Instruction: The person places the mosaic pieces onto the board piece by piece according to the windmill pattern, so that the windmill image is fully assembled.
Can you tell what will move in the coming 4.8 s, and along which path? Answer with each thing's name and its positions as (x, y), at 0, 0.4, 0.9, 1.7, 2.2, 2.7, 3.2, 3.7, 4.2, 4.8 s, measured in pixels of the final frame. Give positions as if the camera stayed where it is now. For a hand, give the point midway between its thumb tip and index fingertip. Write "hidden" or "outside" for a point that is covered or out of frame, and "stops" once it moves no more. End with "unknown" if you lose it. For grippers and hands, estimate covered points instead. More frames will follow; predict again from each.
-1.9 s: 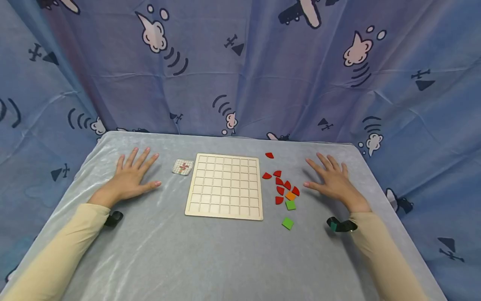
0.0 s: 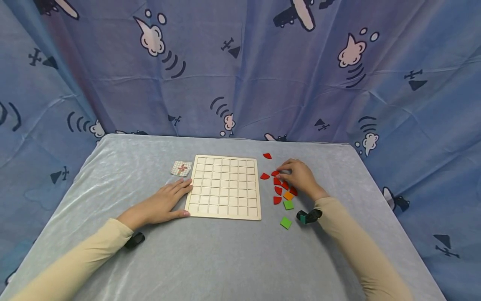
red quarter-circle mosaic piece: (275, 173) (275, 173) (267, 168) (243, 167) (230, 166) (227, 168) stops
right hand: (285, 173) (284, 173) (275, 168) (251, 166) (239, 165) (235, 168) (234, 168) (235, 168) (236, 167) (238, 165)

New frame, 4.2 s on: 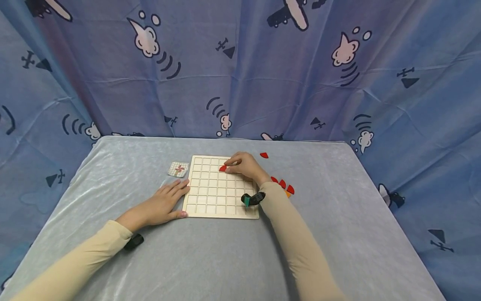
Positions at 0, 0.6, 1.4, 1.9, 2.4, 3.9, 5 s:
red quarter-circle mosaic piece: (265, 156) (265, 156) (265, 156) (265, 156) (264, 155) (257, 152) (226, 173)
right hand: (233, 167) (235, 165) (255, 154) (272, 152) (272, 154) (266, 154) (234, 174)

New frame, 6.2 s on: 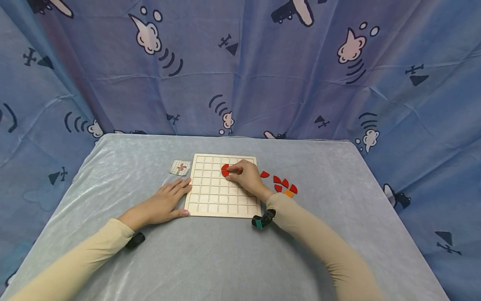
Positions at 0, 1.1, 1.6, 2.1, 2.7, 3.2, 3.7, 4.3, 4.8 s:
right hand: (235, 173) (234, 173) (234, 173) (234, 173) (234, 173) (245, 164) (271, 169) (288, 179) (294, 180)

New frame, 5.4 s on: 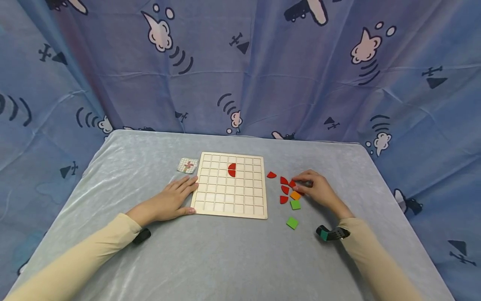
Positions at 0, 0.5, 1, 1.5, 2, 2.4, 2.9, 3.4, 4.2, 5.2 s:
red quarter-circle mosaic piece: (283, 181) (283, 181) (283, 181) (283, 181) (284, 179) (283, 179) (282, 178) (269, 177) (248, 174) (240, 174)
right hand: (300, 183) (297, 188) (295, 185) (294, 181) (292, 182) (291, 183) (289, 180) (275, 177) (255, 175) (247, 175)

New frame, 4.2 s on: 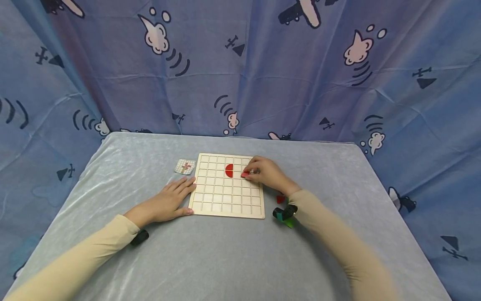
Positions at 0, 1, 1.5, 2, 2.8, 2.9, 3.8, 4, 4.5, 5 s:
right hand: (252, 175) (244, 175) (244, 175) (244, 174) (245, 174) (245, 174) (282, 179) (291, 181) (297, 183) (296, 183)

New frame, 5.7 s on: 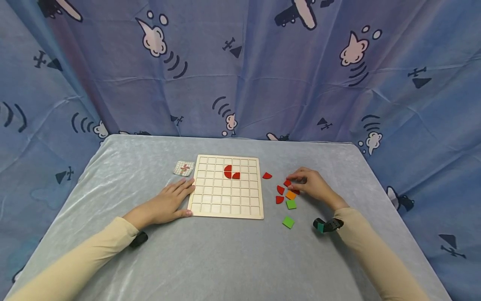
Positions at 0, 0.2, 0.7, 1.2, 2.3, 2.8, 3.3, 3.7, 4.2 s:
red quarter-circle mosaic piece: (288, 183) (287, 181) (277, 175) (260, 172) (245, 175) stops
right hand: (294, 183) (294, 182) (283, 175) (267, 171) (251, 175) (250, 175) (250, 175) (249, 176) (246, 177)

